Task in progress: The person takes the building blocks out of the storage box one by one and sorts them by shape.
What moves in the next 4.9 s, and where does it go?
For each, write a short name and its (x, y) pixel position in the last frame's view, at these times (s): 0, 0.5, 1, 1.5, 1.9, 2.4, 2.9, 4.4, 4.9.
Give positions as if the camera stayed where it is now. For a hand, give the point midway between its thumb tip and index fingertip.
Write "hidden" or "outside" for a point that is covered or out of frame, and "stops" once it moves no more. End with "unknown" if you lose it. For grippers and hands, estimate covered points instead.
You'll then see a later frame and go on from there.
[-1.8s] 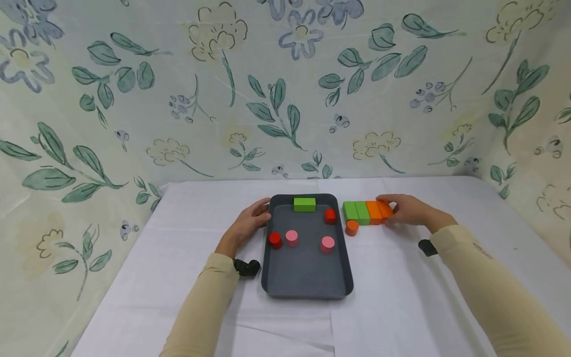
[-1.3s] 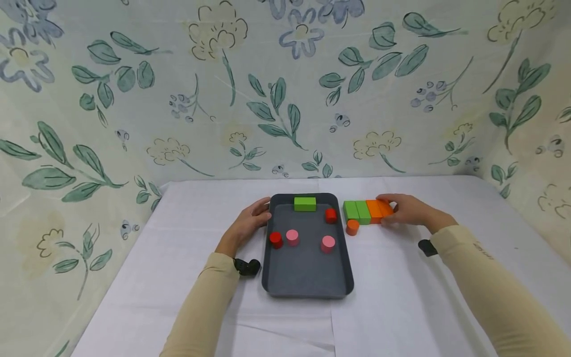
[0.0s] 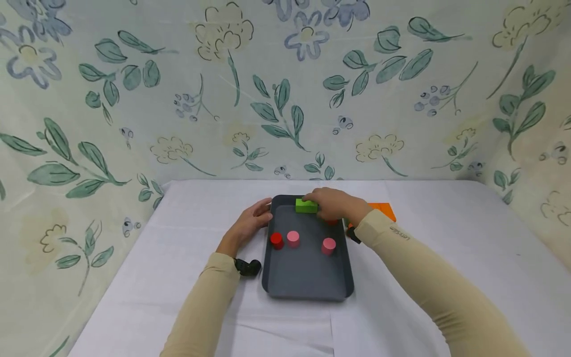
green rectangular block: (306, 206) (306, 210) (306, 213) (310, 212) (313, 206) (321, 206) (340, 205) (406, 213) (399, 213)
right hand: (315, 207) (309, 209) (313, 213) (311, 211) (314, 207) (323, 206) (342, 206) (410, 212) (400, 213)

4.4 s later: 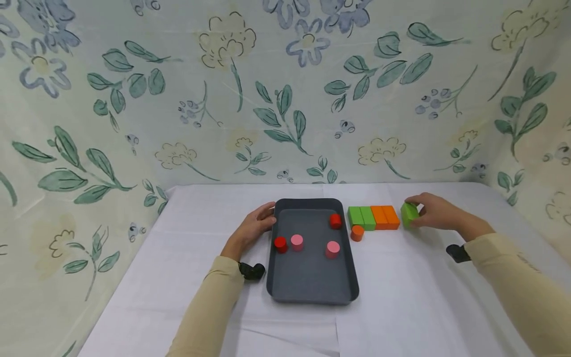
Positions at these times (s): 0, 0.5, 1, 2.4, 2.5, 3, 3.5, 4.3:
right hand: (414, 215) (403, 216) (402, 217) (334, 237) (332, 241) (333, 250) (335, 250) (328, 252)

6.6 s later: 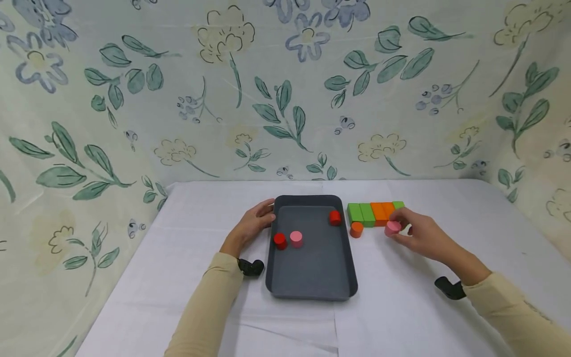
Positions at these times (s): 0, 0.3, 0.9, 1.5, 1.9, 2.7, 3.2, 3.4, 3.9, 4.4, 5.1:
pink cylinder block: (393, 229) (382, 234) (373, 232) stops
red cylinder block: (280, 240) (280, 240) (280, 240) (280, 240) (280, 240) (280, 240) (280, 239) (280, 237) (283, 230) (321, 219) (402, 225)
right hand: (395, 231) (385, 236) (379, 235) (379, 229) (353, 222) (289, 235) (283, 243) (283, 243) (286, 234) (323, 223) (403, 227)

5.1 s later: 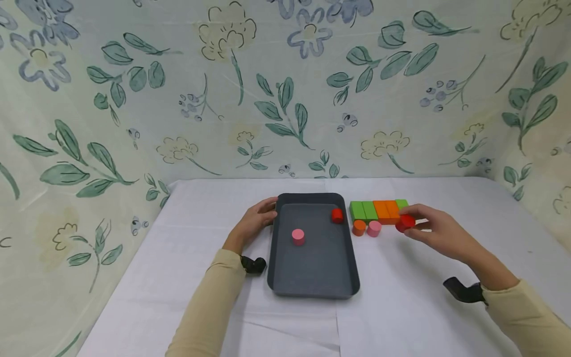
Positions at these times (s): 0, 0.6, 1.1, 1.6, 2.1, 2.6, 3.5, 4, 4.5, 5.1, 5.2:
red cylinder block: (405, 223) (408, 224) (403, 225) (401, 229) (398, 228) (393, 229) stops
right hand: (406, 225) (411, 224) (407, 228) (404, 230) (401, 229) (397, 232) (400, 233) (372, 217) (324, 211) (301, 241) (298, 240)

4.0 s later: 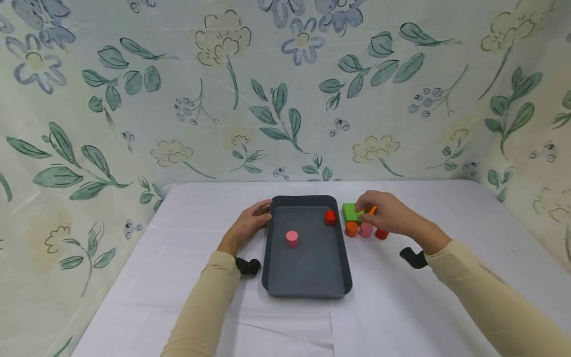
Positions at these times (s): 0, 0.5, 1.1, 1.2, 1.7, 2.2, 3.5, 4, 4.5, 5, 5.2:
pink cylinder block: (292, 238) (292, 238) (288, 240) (288, 240) (280, 241) (280, 242) (351, 216) (388, 214) (411, 222) (406, 228) (405, 230)
right hand: (363, 218) (318, 212) (295, 242) (292, 241) (281, 246) (279, 244) (352, 217) (386, 216) (409, 224) (406, 229) (406, 230)

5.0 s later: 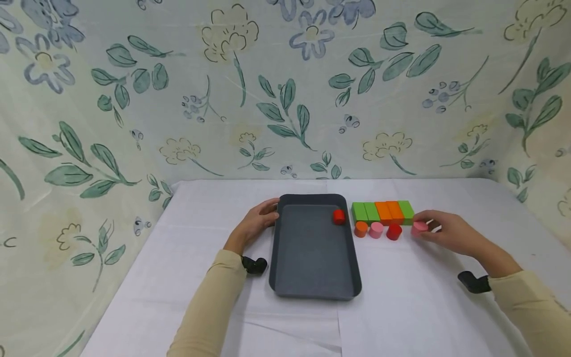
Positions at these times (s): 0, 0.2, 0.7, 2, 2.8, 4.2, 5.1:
small red cube block: (339, 216) (339, 216) (339, 216) (339, 216) (339, 216) (327, 214) (360, 198)
right hand: (419, 230) (419, 232) (415, 234) (404, 210) (339, 204) (330, 218) (361, 199)

